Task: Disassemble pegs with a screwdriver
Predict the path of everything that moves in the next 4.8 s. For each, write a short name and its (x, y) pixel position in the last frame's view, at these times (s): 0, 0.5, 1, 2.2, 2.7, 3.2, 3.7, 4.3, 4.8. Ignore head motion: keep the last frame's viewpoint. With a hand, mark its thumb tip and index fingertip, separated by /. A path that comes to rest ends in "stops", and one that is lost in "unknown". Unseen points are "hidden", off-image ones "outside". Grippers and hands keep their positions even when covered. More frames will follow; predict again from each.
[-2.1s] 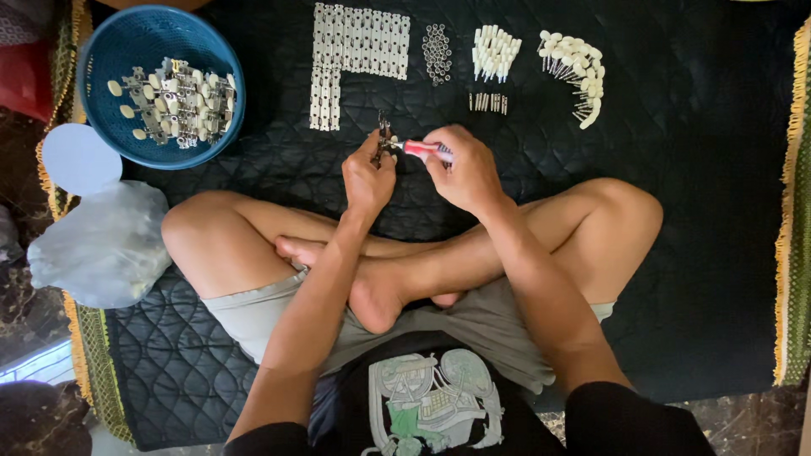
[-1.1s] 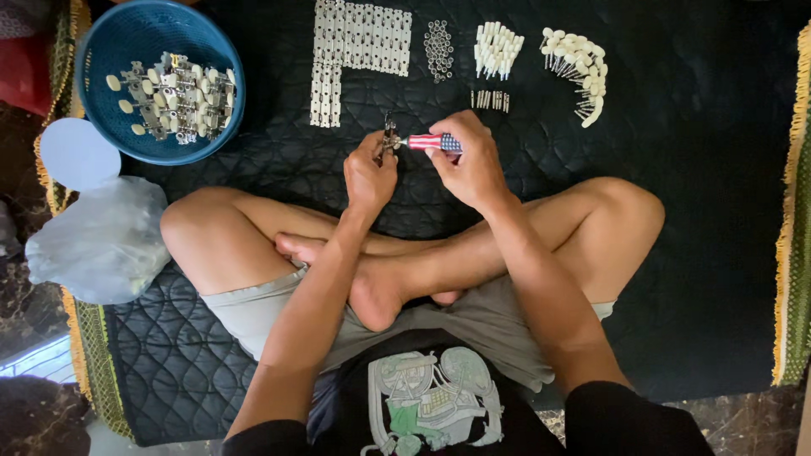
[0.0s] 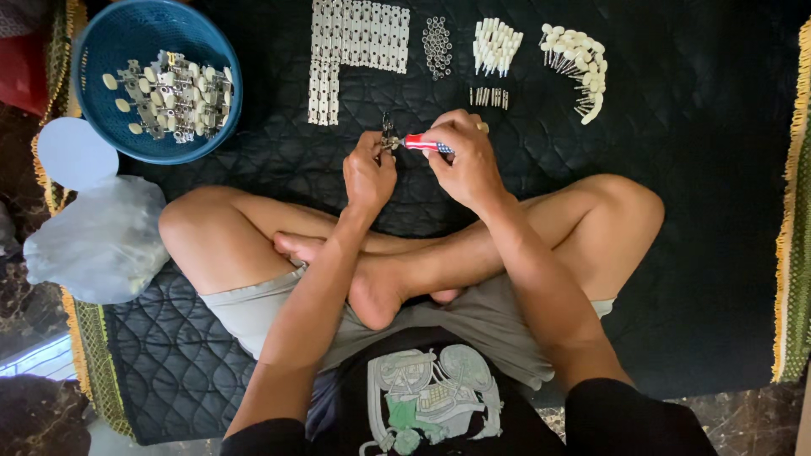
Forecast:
left hand: (384, 153)/(387, 141) (385, 153)/(390, 141) (385, 152)/(387, 141) (376, 137)/(386, 138) (376, 138)/(383, 140) (380, 139)/(385, 140) (378, 140)/(382, 134) (387, 146)/(387, 141) (390, 147)/(388, 141)

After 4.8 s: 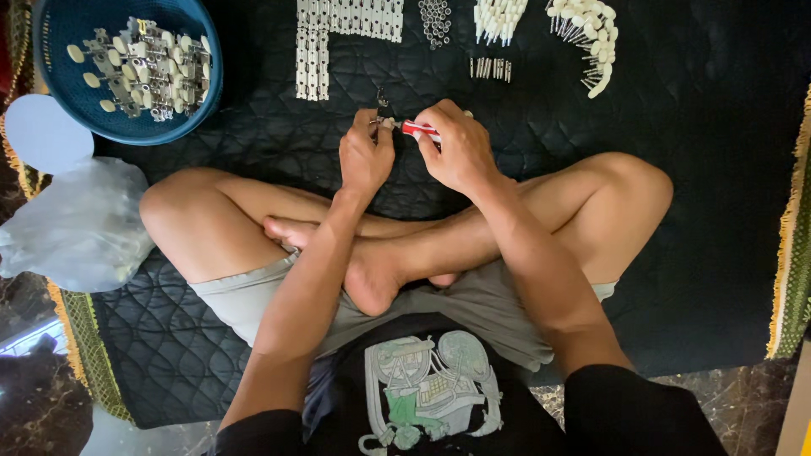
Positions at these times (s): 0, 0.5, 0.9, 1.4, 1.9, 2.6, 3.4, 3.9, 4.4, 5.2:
stubby flag-pattern screwdriver: (421, 130) (420, 131) (420, 131) (419, 130) (419, 127) (421, 125) (423, 145) (412, 179) stops
metal guitar tuner plate: (380, 118) (381, 118) (381, 119) (381, 119) (382, 116) (378, 109) (382, 113) (384, 116) (396, 125) (399, 126)
cream tuning knob with worm shaft: hidden hidden hidden hidden hidden (390, 117) (396, 118) (383, 121) (397, 135) (404, 134)
small metal string post: hidden hidden hidden hidden hidden hidden hidden hidden (410, 121) (445, 84)
left hand: (385, 125)/(383, 118) (382, 125)/(381, 116) (385, 125)/(380, 113) (389, 131)/(380, 115) (382, 128)/(384, 115) (371, 113)/(380, 112) (378, 107)/(393, 108) (379, 108)/(393, 110) (391, 118)/(406, 120) (394, 118)/(410, 121)
right hand: (421, 137)/(418, 127) (422, 138)/(419, 126) (421, 138)/(418, 127) (419, 137)/(417, 127) (413, 134)/(413, 123) (416, 132)/(419, 119) (411, 152)/(411, 142) (405, 118)/(393, 114) (405, 120)/(404, 109) (454, 75)/(458, 77)

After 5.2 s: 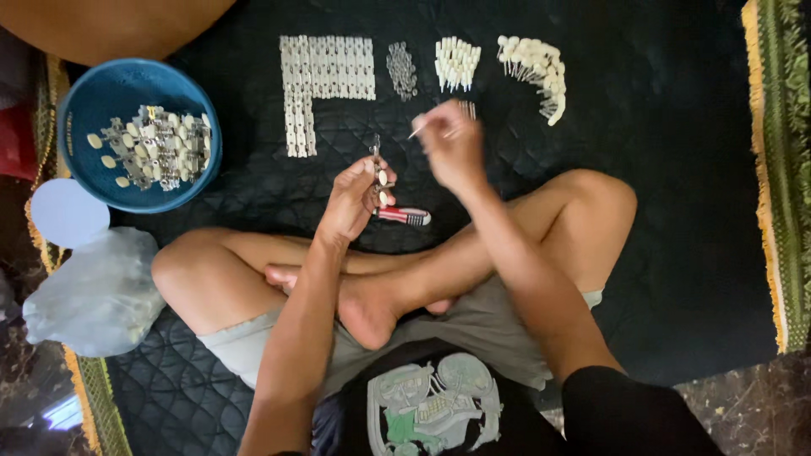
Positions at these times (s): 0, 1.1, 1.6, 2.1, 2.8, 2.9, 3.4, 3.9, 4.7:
metal guitar tuner plate: (376, 171) (371, 165) (369, 175) (368, 172) (372, 165) (373, 165) (373, 164) (370, 151) (371, 157)
cream tuning knob with worm shaft: (381, 177) (380, 169) hidden hidden (383, 162) (384, 162) (383, 162) (381, 149) (384, 154)
small metal string post: (416, 130) (455, 104) (474, 113) (474, 113) (474, 113) (474, 113) (474, 113) (474, 113) hidden
small metal tuner gear: hidden hidden (369, 170) (367, 167) (406, 104) (411, 102) (408, 97) hidden hidden
left hand: (371, 165)/(386, 165) (367, 160)/(378, 159) (369, 167)/(375, 163) (361, 174)/(368, 168) (369, 161)/(378, 156) (368, 161)/(378, 157) (370, 161)/(379, 157) (376, 168)/(376, 145) (375, 173)/(375, 153)
right hand: (417, 123)/(422, 124) (449, 99)/(449, 96) (371, 170)/(364, 168) (367, 165)/(364, 162) (406, 104)/(410, 101) (413, 99)/(412, 99) (415, 98)/(406, 95) (390, 113)/(385, 108) (385, 157)/(376, 153)

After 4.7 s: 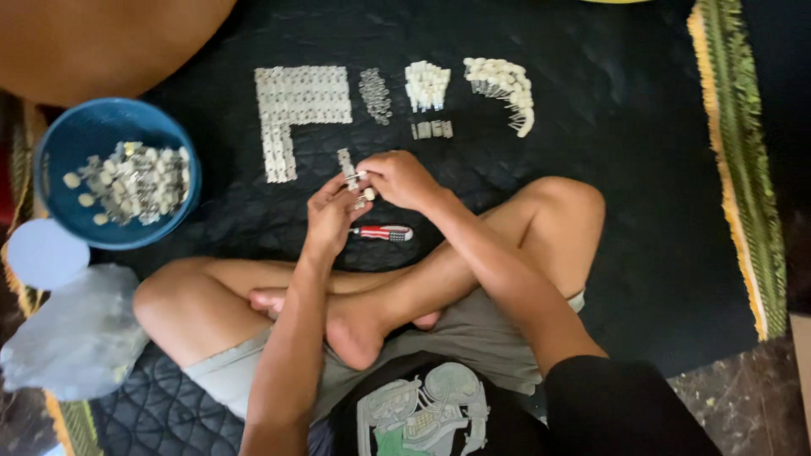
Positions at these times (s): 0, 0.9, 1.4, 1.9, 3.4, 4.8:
stubby flag-pattern screwdriver: (381, 233) (381, 233) (381, 233) (376, 234) (364, 191) (361, 187)
metal guitar tuner plate: (351, 177) (331, 181) (334, 180) (329, 171) stops
cream tuning knob with worm shaft: (362, 175) (521, 127) (497, 126) (519, 139) stops
left hand: (356, 193)/(355, 173) (342, 189)/(337, 187) (345, 190)/(345, 181) (339, 181)/(342, 173) (335, 184)/(326, 169) (333, 185)/(324, 172)
right hand: (364, 177)/(355, 174) (525, 135)/(519, 128) (495, 125)/(509, 117) (387, 250)/(391, 230) (359, 192)/(364, 200) (357, 187)/(363, 181)

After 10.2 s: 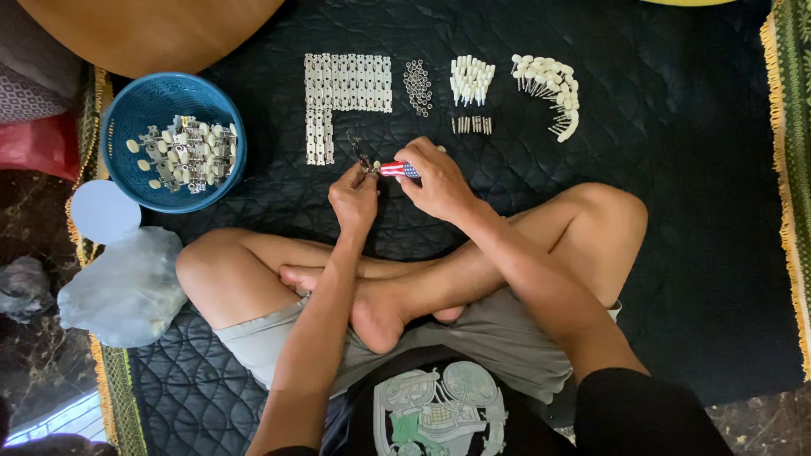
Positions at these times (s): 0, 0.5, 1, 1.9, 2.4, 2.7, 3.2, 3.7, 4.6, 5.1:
stubby flag-pattern screwdriver: (398, 168) (399, 170) (399, 172) (404, 171) (399, 173) (399, 172) (402, 166) (407, 163) (420, 204) (420, 204)
metal guitar tuner plate: (364, 160) (364, 159) (367, 160) (374, 162) (369, 164) (367, 163) (366, 156) (365, 159) (383, 162) (390, 162)
left hand: (372, 174)/(368, 160) (369, 177)/(366, 164) (372, 176)/(370, 163) (377, 179)/(375, 168) (374, 178)/(372, 166) (373, 179)/(372, 166) (373, 170)/(372, 163) (371, 168)/(376, 162) (390, 174)/(397, 172) (398, 176)/(406, 173)
right hand: (399, 176)/(395, 160) (401, 177)/(395, 167) (399, 173)/(391, 168) (405, 167)/(398, 159) (394, 170)/(403, 165) (403, 177)/(396, 169) (409, 173)/(402, 161) (414, 169)/(407, 157) (415, 166)/(413, 167) (409, 171)/(400, 164)

